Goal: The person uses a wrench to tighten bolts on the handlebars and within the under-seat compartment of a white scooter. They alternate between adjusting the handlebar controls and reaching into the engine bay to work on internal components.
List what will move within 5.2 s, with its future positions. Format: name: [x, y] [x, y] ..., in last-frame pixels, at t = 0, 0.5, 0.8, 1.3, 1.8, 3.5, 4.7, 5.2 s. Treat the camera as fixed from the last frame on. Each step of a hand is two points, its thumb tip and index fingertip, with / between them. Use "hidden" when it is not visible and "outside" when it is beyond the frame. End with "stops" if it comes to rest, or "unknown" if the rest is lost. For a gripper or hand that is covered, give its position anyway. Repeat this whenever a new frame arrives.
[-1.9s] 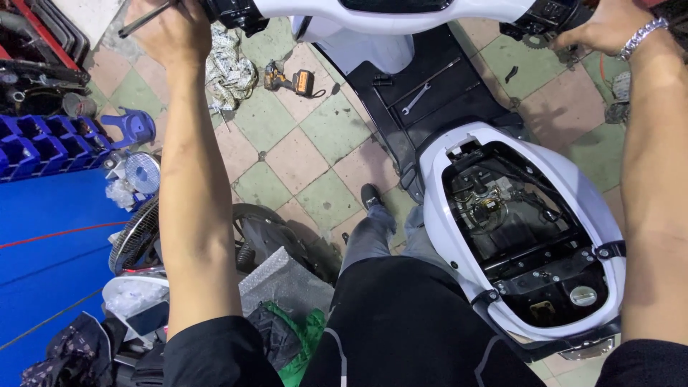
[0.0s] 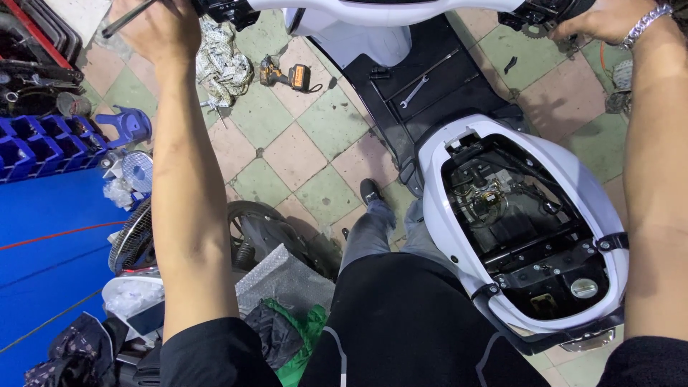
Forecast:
long blue-handled screwdriver: hidden hidden [136, 15] [137, 16] [136, 16] [89, 50] [530, 218] [533, 213]

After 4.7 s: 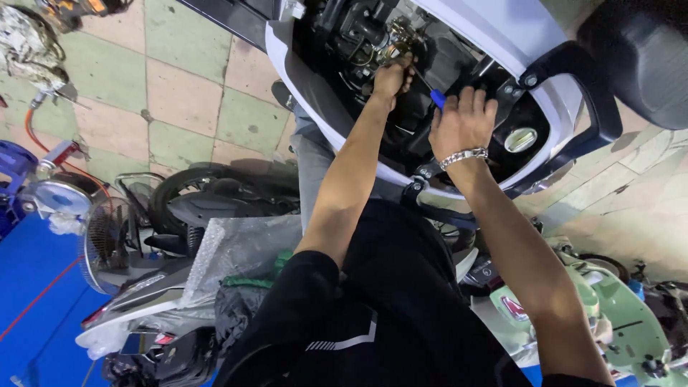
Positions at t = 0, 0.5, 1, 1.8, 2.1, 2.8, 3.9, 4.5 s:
long blue-handled screwdriver: [428, 87] [435, 74] [433, 69] [439, 66] [441, 66] [442, 64] [416, 119] [327, 154]
left hand: [407, 59]/[417, 61] [416, 47]/[421, 48] [416, 43]/[423, 48] [420, 39]/[423, 48] [420, 41]/[423, 48] [421, 42]/[426, 46] [412, 78]/[418, 83] [326, 142]/[331, 145]
right hand: [439, 115]/[455, 107] [445, 97]/[460, 89] [445, 96]/[460, 89] [460, 93]/[461, 78] [450, 102]/[466, 74] [447, 98]/[461, 87] [407, 115]/[426, 114] [322, 171]/[333, 157]

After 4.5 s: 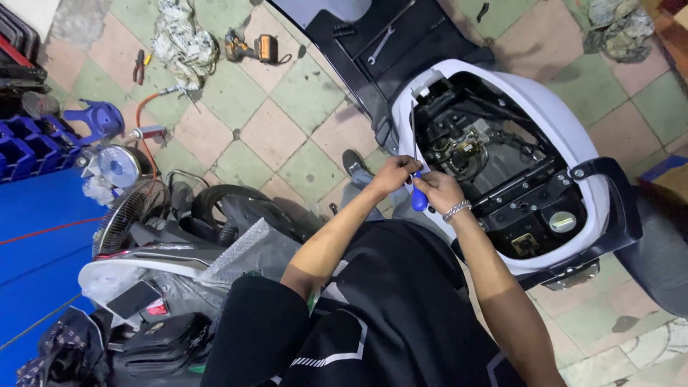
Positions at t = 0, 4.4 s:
long blue-handled screwdriver: [416, 172] [181, 1]
left hand: [420, 163]/[419, 169] [171, 10]/outside
right hand: [412, 179]/[417, 178] outside

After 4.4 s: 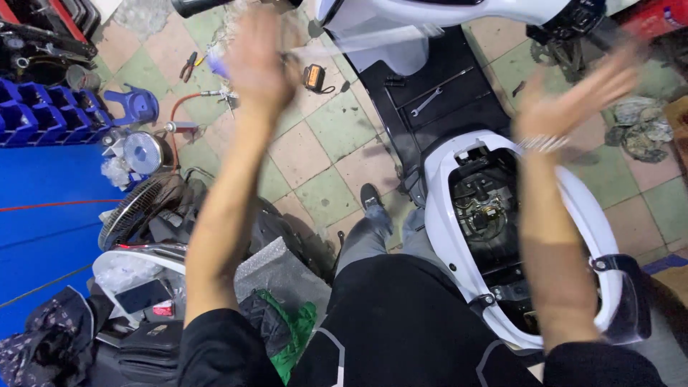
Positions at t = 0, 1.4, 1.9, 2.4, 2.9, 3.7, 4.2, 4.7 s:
long blue-handled screwdriver: [296, 52] [406, 148] [405, 153] [413, 161] [516, 238] [530, 228] stops
right hand: [542, 59]/[623, 57] [399, 187]/[402, 202] [402, 193]/[411, 206] [419, 200]/[424, 195] [520, 254]/[533, 256] [534, 241]/[540, 247] stops

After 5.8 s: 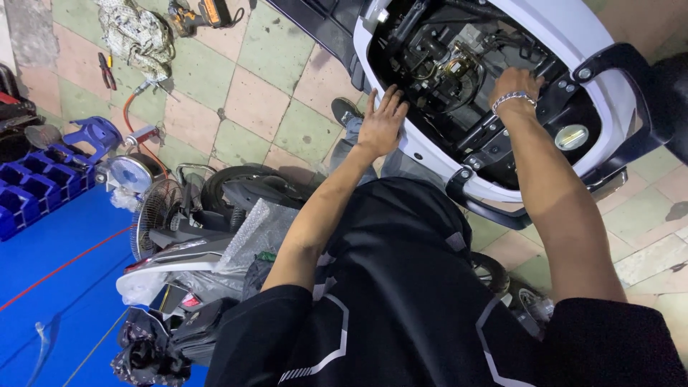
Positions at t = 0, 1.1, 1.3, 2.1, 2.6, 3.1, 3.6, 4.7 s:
long blue-handled screwdriver: [487, 69] [484, 65] [485, 65] [485, 65] [484, 70] [394, 138] [321, 166] [322, 123]
left hand: [401, 127]/[406, 104] [400, 127]/[405, 108] [399, 127]/[405, 108] [399, 129]/[406, 108] [400, 131]/[406, 105] [375, 155]/[376, 139] [332, 183]/[335, 173] [325, 115]/[329, 119]
right hand: [496, 89]/[504, 90] [500, 86]/[505, 87] [499, 86]/[506, 86] [498, 85]/[506, 88] [492, 89]/[500, 92] [395, 164]/[404, 149] [320, 193]/[334, 172] [322, 154]/[321, 132]

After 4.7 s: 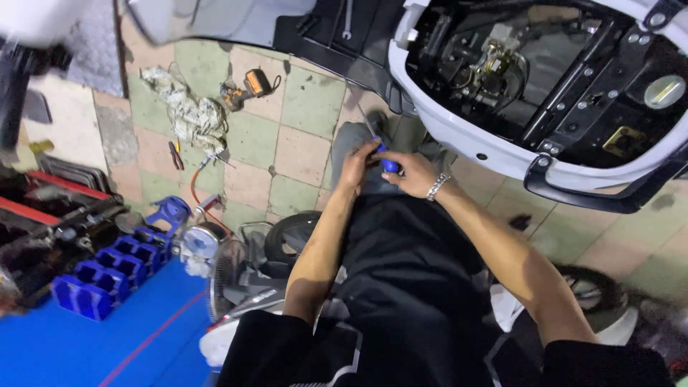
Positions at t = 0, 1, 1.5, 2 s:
long blue-handled screwdriver: [376, 142] [365, 10] stops
left hand: [377, 136]/[380, 140] [365, 87]/[359, 83] [488, 178]/[474, 176] [496, 153]/[496, 136]
right hand: [382, 173]/[376, 151] [395, 115]/[402, 102] [520, 186]/[521, 173] [517, 159]/[518, 143]

